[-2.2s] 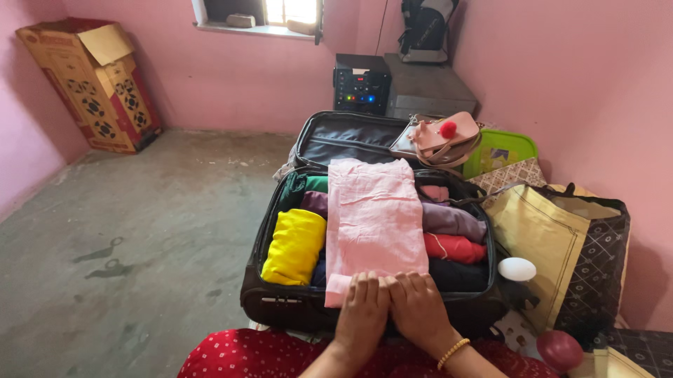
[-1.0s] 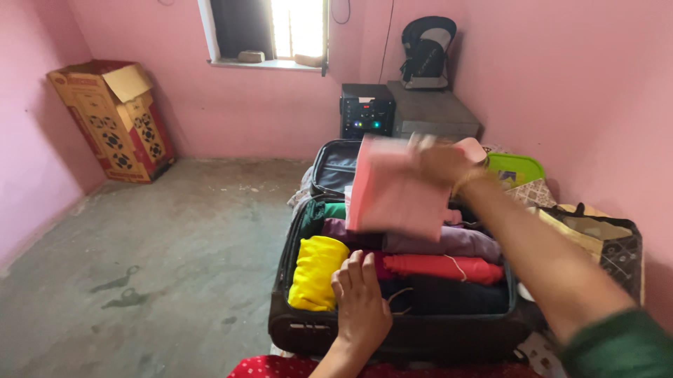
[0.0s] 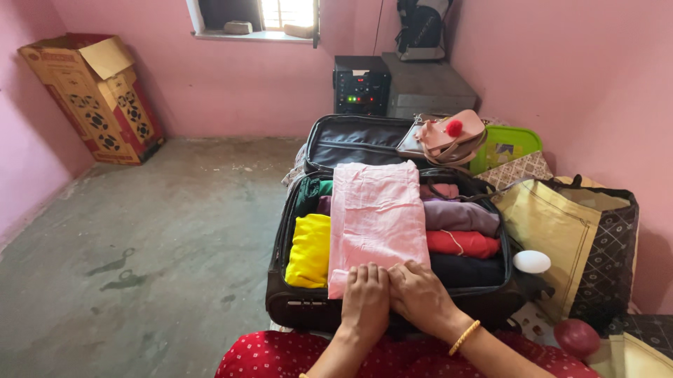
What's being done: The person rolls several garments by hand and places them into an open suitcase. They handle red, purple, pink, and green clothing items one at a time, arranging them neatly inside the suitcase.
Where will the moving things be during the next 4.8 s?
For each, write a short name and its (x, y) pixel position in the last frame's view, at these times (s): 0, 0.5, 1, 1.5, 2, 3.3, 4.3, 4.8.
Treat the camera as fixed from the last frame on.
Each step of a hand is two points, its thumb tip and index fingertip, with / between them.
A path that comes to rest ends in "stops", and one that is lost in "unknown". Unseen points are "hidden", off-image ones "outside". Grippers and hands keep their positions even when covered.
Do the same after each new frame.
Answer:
light pink garment: (377, 226) (379, 221) (381, 212) (378, 205) (376, 203) (352, 212) (350, 203) (352, 202)
left hand: (381, 294)/(378, 269) (380, 293)/(376, 259) (374, 274)/(368, 254) (377, 254)/(381, 228) (377, 265)/(374, 235) (359, 279)/(349, 250) (356, 251)/(352, 222) (354, 242)/(351, 214)
right hand: (387, 301)/(386, 279) (378, 295)/(385, 264) (383, 285)/(387, 246) (386, 256)/(390, 234) (385, 258)/(383, 231) (364, 282)/(361, 249) (361, 248)/(358, 225) (360, 257)/(361, 217)

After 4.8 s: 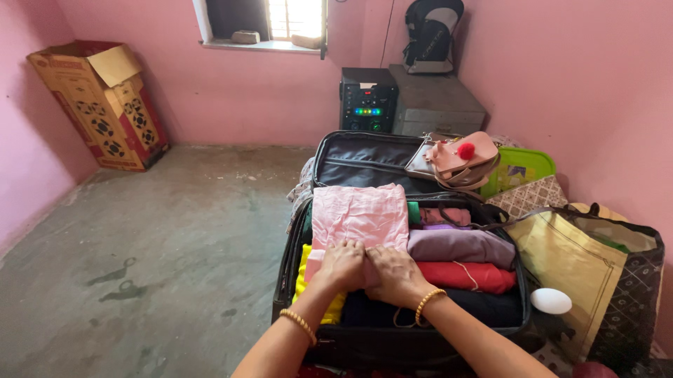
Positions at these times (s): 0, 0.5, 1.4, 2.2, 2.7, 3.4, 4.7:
light pink garment: (360, 231) (361, 225) (359, 219) (359, 217) (362, 216) (362, 213) (368, 236)
left hand: (362, 274)/(358, 242) (362, 270)/(360, 240) (362, 259)/(355, 239) (364, 248)/(358, 228) (365, 229)/(359, 214) (347, 205)/(343, 190) (350, 190)/(357, 183)
right hand: (368, 292)/(370, 248) (373, 267)/(373, 247) (368, 267)/(365, 234) (361, 249)/(364, 226) (362, 246)/(363, 206) (354, 228)/(355, 200) (380, 200)/(367, 209)

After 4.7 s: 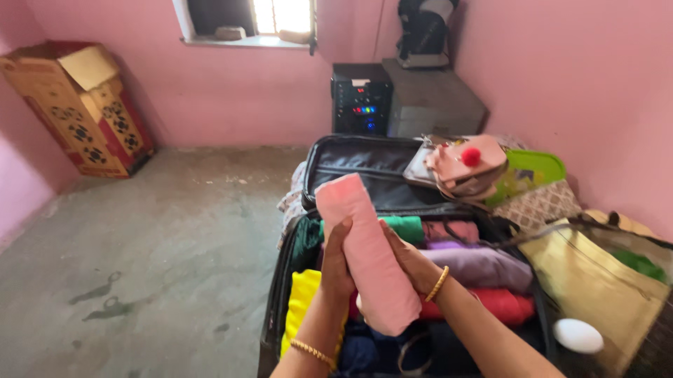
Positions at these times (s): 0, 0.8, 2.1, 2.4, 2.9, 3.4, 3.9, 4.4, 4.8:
light pink garment: (368, 255) (389, 340) (390, 354) (385, 350) (365, 345) (379, 339) stops
bright green garment: (637, 265) (637, 265) (637, 265) (637, 265) (637, 265) (637, 265) (637, 265) (624, 250) outside
left hand: (347, 221)/(355, 210) (327, 334)/(327, 326) (343, 370)/(374, 347) outside/(372, 347) (447, 370)/(444, 320) (619, 323)/(656, 287) (604, 340)/(611, 328) (592, 344)/(600, 333) (592, 342)/(609, 326)
right hand: (382, 228)/(367, 237) outside/(390, 336) outside/(412, 335) outside/(406, 336) (512, 349)/(504, 344) (630, 334)/(626, 335) (615, 283)/(610, 284) (615, 250)/(614, 250) outside

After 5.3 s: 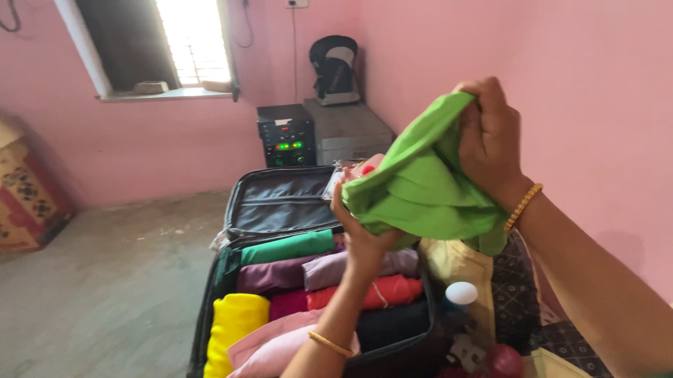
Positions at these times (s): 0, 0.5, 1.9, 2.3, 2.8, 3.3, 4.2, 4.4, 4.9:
bright green garment: (426, 184) (293, 265) (210, 218) (221, 253) (244, 269) (250, 261) (268, 230) (264, 227) (286, 245)
left hand: (405, 223)/(346, 187) (214, 257)/(186, 247) (276, 298)/(271, 292) (264, 349)/(239, 342) (278, 320)/(250, 313) (234, 371)/(232, 355) (286, 297)/(282, 302) (284, 301)/(280, 303) (252, 273)/(235, 266)
right hand: (468, 102)/(460, 98) (380, 244)/(395, 266) (310, 211)/(312, 199) (310, 257)/(312, 267) (283, 302)/(276, 298) (306, 236)/(304, 239) (254, 213)/(263, 206) (280, 175)/(285, 173) (305, 200)/(320, 209)

